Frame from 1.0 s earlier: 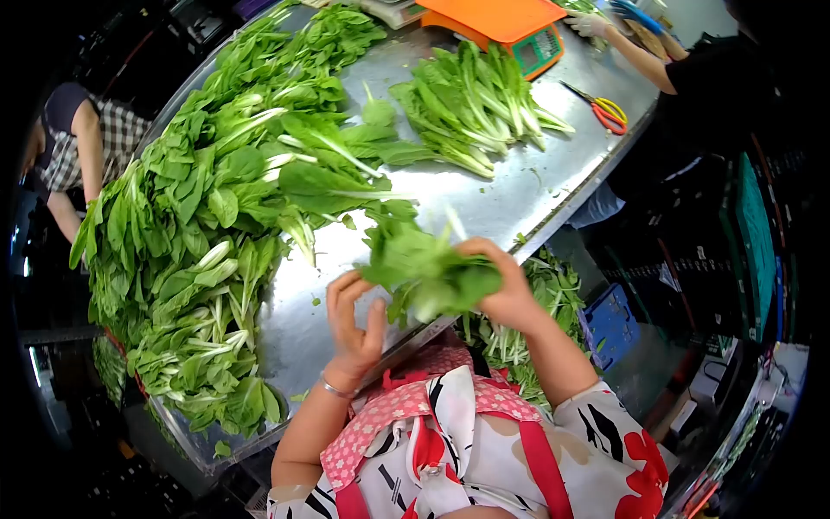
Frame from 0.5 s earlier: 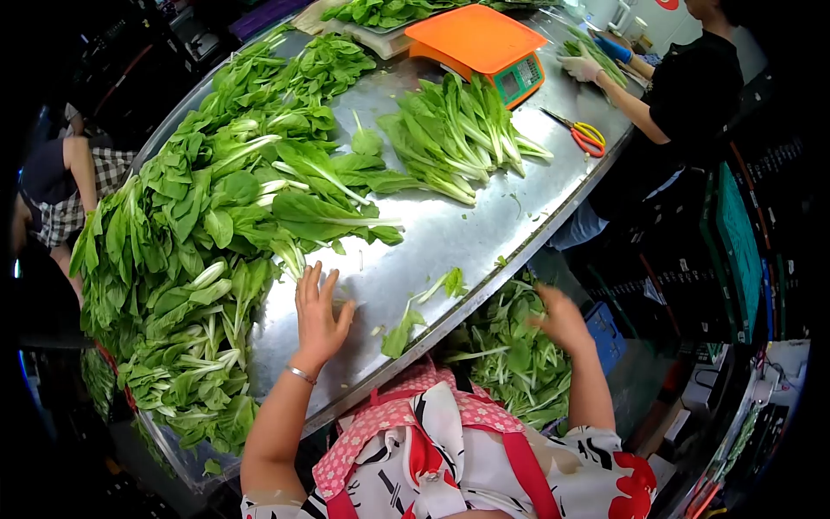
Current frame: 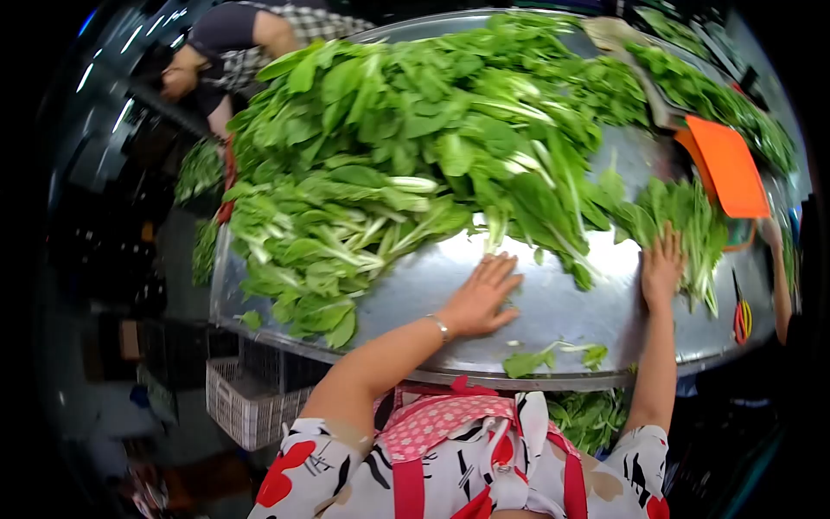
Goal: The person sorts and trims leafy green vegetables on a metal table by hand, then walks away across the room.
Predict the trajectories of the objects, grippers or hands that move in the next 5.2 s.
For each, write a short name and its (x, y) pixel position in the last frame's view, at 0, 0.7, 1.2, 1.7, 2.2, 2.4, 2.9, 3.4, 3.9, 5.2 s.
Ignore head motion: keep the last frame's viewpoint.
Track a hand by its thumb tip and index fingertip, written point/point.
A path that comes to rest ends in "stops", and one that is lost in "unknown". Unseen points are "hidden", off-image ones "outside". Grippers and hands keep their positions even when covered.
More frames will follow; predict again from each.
heap of untrimmed bok choy: (331, 244) (299, 248) (318, 228) (334, 210) (278, 221) (238, 282) (238, 282) hidden hidden hidden
left hand: (522, 313)/(527, 277) (264, 282)/(234, 265) (275, 249)/(253, 222) (306, 220)/(274, 196) (258, 245)/(239, 222) (225, 386)/(216, 390) (397, 477)/(404, 477) (392, 464)/(402, 460) (332, 458)/(341, 454) (248, 482)/(253, 482)
right hand: (653, 258)/(662, 243) (566, 227)/(597, 197) (309, 295)/(291, 257) (356, 276)/(326, 238) (356, 267)/(347, 226) (316, 237)/(309, 224) (267, 386)/(263, 383) (311, 357)/(314, 352) (239, 399)/(242, 397) (256, 416)/(237, 413)

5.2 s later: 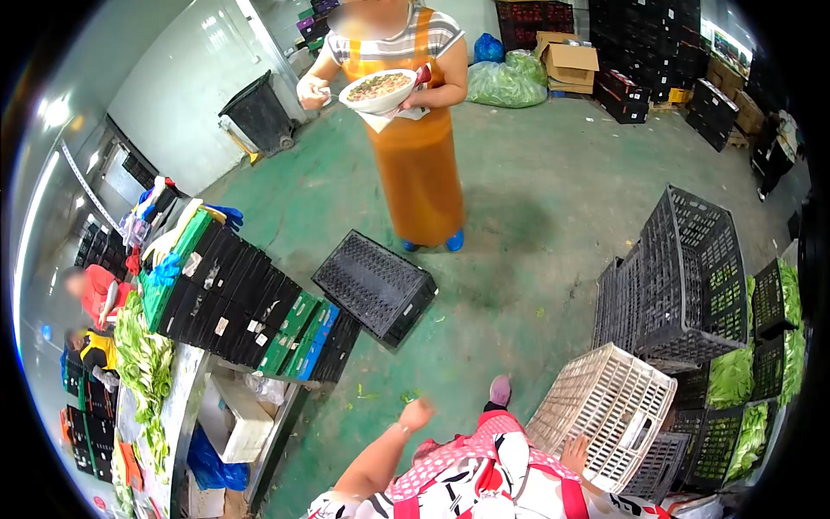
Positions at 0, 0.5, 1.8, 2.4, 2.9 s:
left hand: (434, 408)/(428, 404) (454, 361)/(450, 362) (483, 256)/(481, 262) (508, 241)/(503, 250) (532, 151)/(527, 157)
right hand: (558, 455)/(572, 435) (570, 407)/(581, 392) (575, 260)/(576, 263) (585, 195)/(587, 199) (645, 217)/(643, 222)

